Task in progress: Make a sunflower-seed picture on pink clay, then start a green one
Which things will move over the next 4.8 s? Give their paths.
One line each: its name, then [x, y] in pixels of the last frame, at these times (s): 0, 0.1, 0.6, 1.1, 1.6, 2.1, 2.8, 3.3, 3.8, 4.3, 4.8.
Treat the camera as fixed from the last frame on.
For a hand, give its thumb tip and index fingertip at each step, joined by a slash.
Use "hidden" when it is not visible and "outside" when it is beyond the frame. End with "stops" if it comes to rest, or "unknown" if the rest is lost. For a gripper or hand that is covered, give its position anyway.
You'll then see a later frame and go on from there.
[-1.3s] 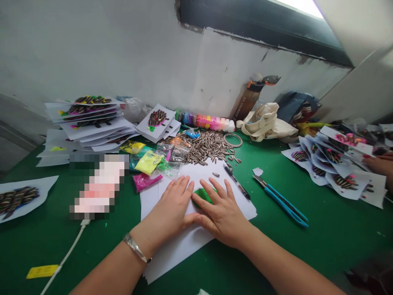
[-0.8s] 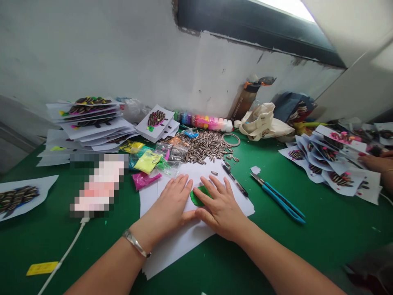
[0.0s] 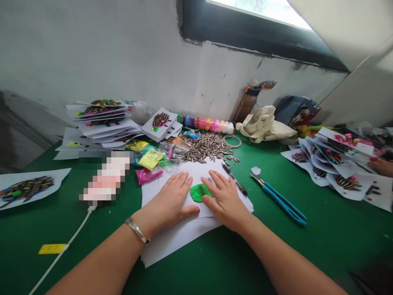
right hand: [205, 195]/[202, 181] [214, 191]/[209, 176] [211, 225]/[203, 200] [211, 222]/[204, 202] [207, 226]/[199, 200] [202, 221]/[195, 198] [215, 213]/[208, 194] [214, 214]/[208, 198] [218, 204]/[212, 192] [219, 207]/[213, 196] [217, 206]/[211, 189]

